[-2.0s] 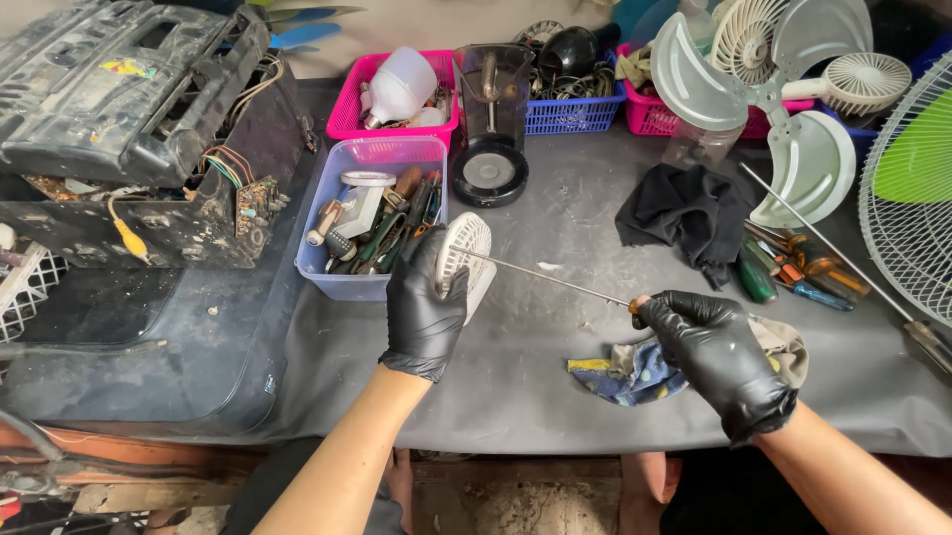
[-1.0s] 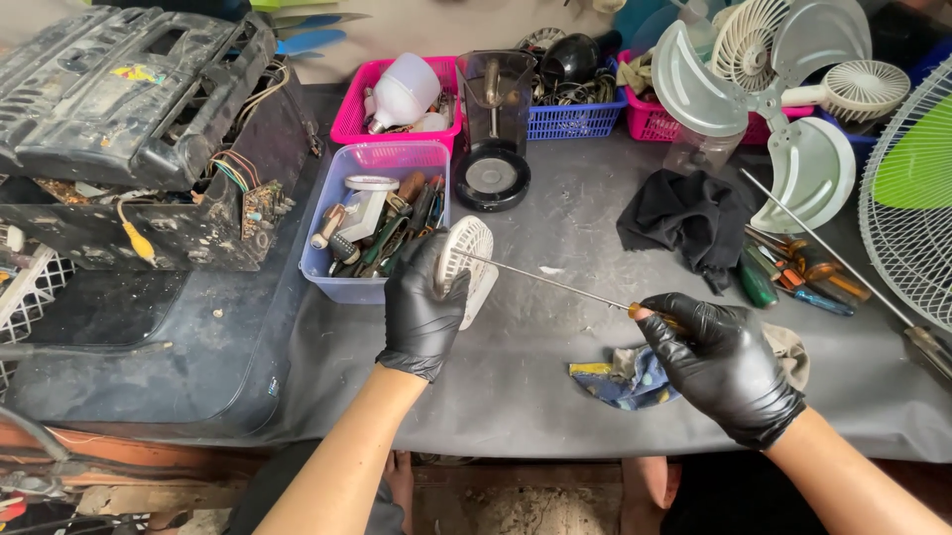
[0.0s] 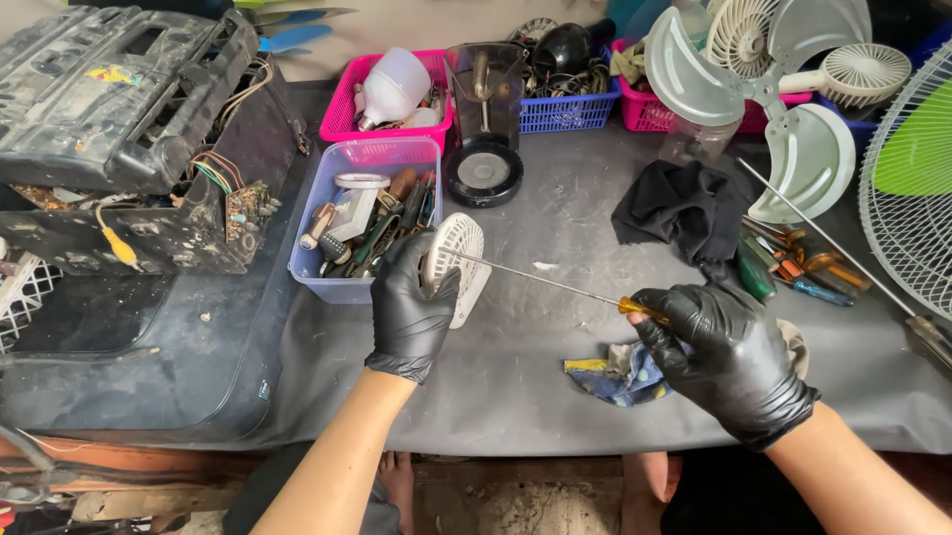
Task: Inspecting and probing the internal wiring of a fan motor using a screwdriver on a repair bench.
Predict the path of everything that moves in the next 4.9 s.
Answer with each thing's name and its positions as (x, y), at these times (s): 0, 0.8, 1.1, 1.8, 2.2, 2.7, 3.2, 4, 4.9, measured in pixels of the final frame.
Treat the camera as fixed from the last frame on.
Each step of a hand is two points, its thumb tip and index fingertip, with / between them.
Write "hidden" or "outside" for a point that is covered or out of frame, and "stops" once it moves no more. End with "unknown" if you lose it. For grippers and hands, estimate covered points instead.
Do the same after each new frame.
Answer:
right hand: (642, 316)/(637, 298) (629, 308)/(631, 300) (647, 299)/(647, 281) (641, 302)/(641, 327) (649, 297)/(649, 278) (646, 300)/(639, 324) (634, 297)/(641, 278) (645, 290)/(632, 305) (625, 324)/(625, 316)

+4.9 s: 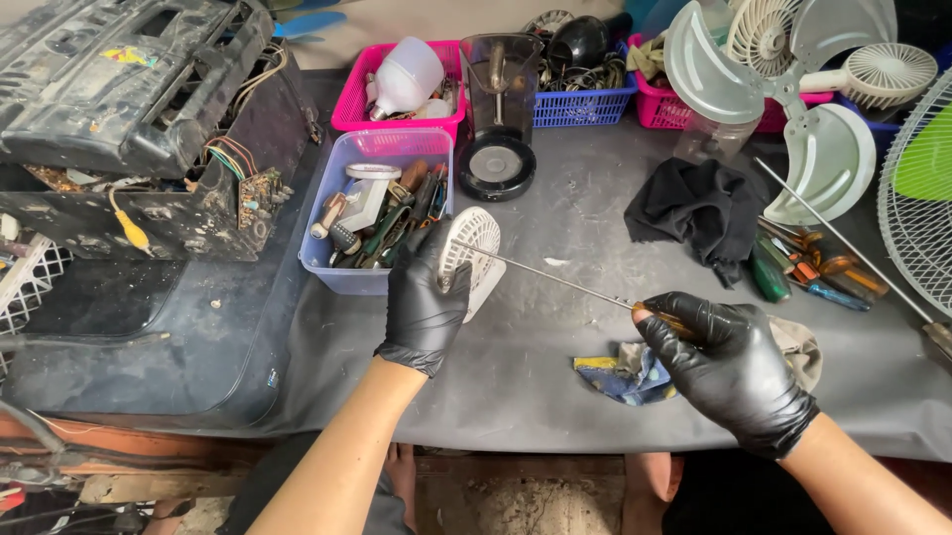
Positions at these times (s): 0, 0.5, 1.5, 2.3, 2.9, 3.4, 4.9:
long orange-handled screwdriver: (573, 285) (579, 276) (569, 286) (574, 283) (580, 271) (577, 284) (622, 246)
right hand: (642, 321)/(641, 313) (651, 297)/(654, 284) (643, 303)/(636, 318) (650, 297)/(641, 323) (667, 292)/(665, 273) (646, 300)/(642, 315) (702, 262)/(698, 274)

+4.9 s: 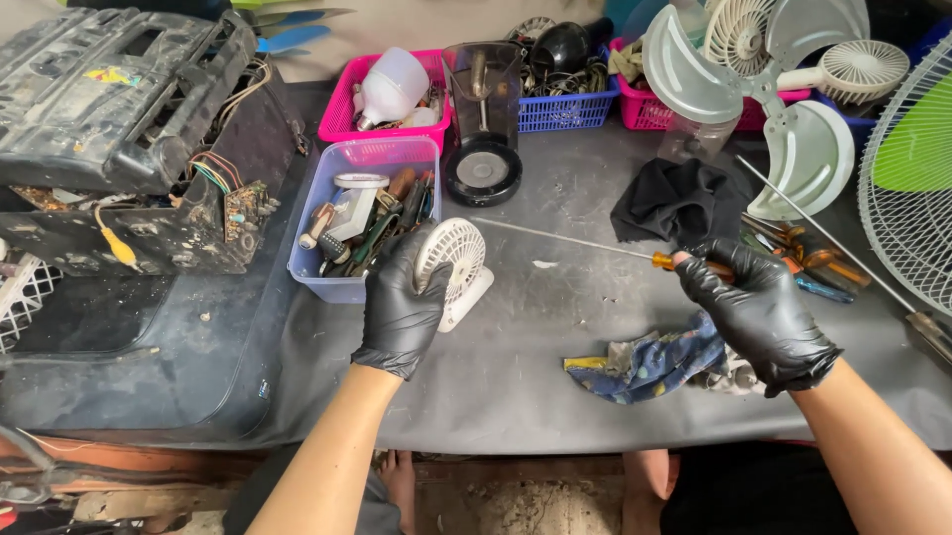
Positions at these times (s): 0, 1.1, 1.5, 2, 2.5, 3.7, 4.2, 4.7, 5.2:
small white portable fan: (455, 267) (453, 274) (454, 275) (455, 275) (456, 276) (491, 296) (489, 297) (498, 295) (508, 303)
long orange-handled screwdriver: (601, 247) (591, 256) (586, 258) (584, 265) (590, 263) (610, 260) stops
left hand: (442, 268)/(432, 224) (445, 278)/(447, 229) (445, 279)/(449, 227) (444, 278)/(454, 227) (457, 277)/(448, 227) (490, 281)/(468, 240) (491, 281)/(469, 242) (499, 290)/(478, 246) (510, 290)/(490, 249)
right hand: (679, 261)/(677, 272) (660, 279)/(657, 261) (657, 286)/(657, 267) (658, 287)/(649, 278) (660, 277)/(660, 271) (612, 298)/(606, 288) (610, 299)/(606, 289) (579, 306)/(575, 298) (555, 316)/(557, 298)

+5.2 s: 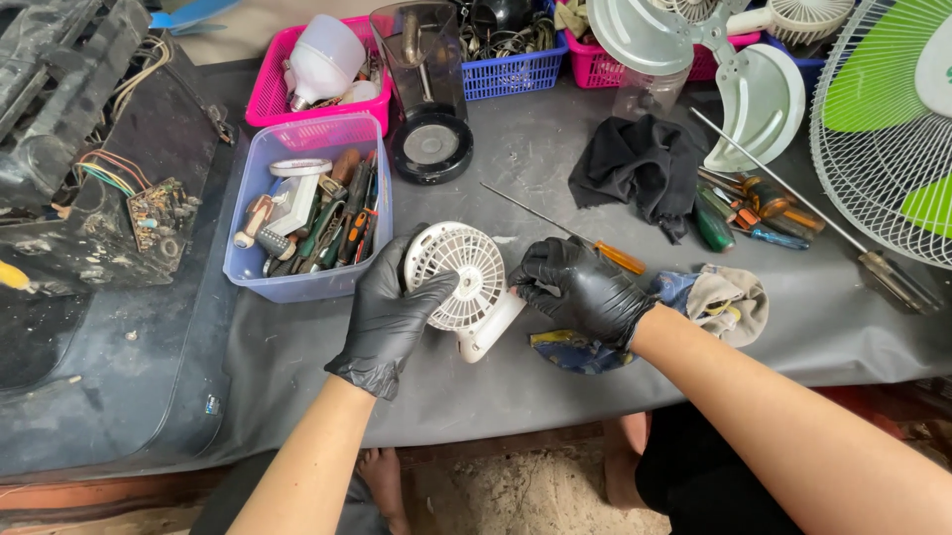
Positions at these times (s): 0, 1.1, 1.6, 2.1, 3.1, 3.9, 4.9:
small white portable fan: (461, 284) (463, 281) (466, 279) (462, 279) (426, 271) (421, 286) (421, 286)
long orange-handled screwdriver: (562, 227) (562, 227) (562, 227) (562, 227) (564, 228) (603, 191) (585, 245)
left hand: (461, 270)/(437, 227) (465, 269)/(436, 226) (463, 266)/(431, 223) (459, 268)/(428, 224) (424, 262)/(394, 214) (411, 286)/(389, 214) (413, 284)/(396, 230)
right hand: (513, 291)/(513, 272) (512, 282)/(513, 264) (504, 282)/(507, 266) (508, 270)/(507, 266) (592, 264)/(604, 233) (688, 175)/(687, 188) (642, 219)/(651, 236)

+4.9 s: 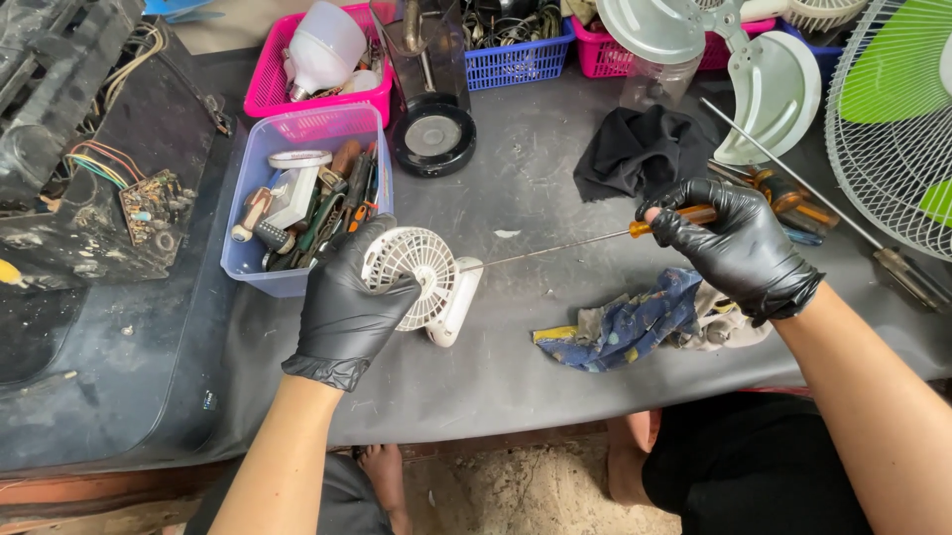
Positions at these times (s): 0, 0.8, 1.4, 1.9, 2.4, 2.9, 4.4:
right hand: (648, 214)/(658, 232) (647, 246)/(653, 235) (640, 243)/(640, 240) (641, 244)/(646, 239) (645, 234)/(645, 233) (630, 224)/(641, 225) (636, 227)/(645, 227)

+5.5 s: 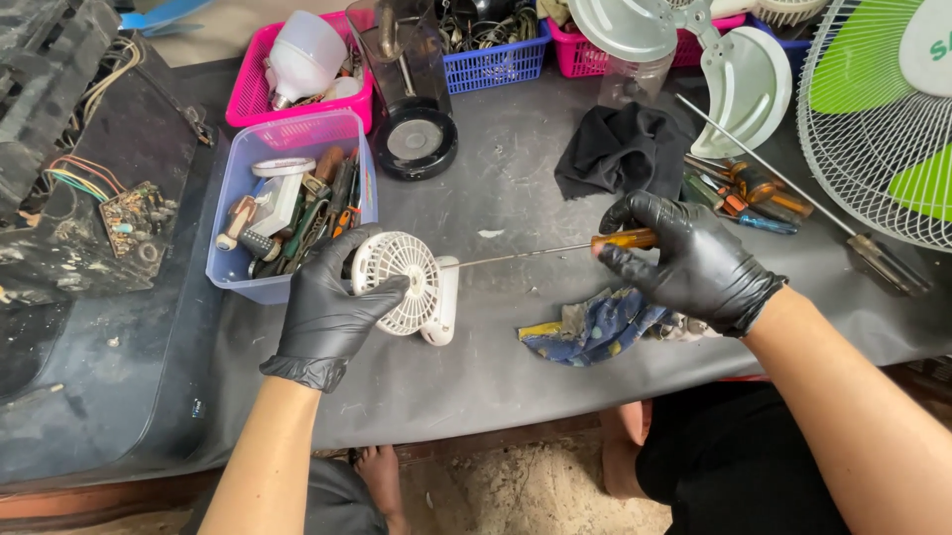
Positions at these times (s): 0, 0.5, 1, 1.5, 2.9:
long orange-handled screwdriver: (550, 251) (555, 257) (552, 245) (555, 256) (526, 261)
left hand: (409, 282)/(379, 230) (408, 282)/(377, 229) (403, 279)/(373, 230) (411, 281)/(379, 227) (388, 264)/(359, 222)
right hand: (600, 252)/(603, 226) (603, 230)/(610, 237) (607, 234)/(610, 219) (612, 236)/(624, 259) (583, 262)/(583, 246)

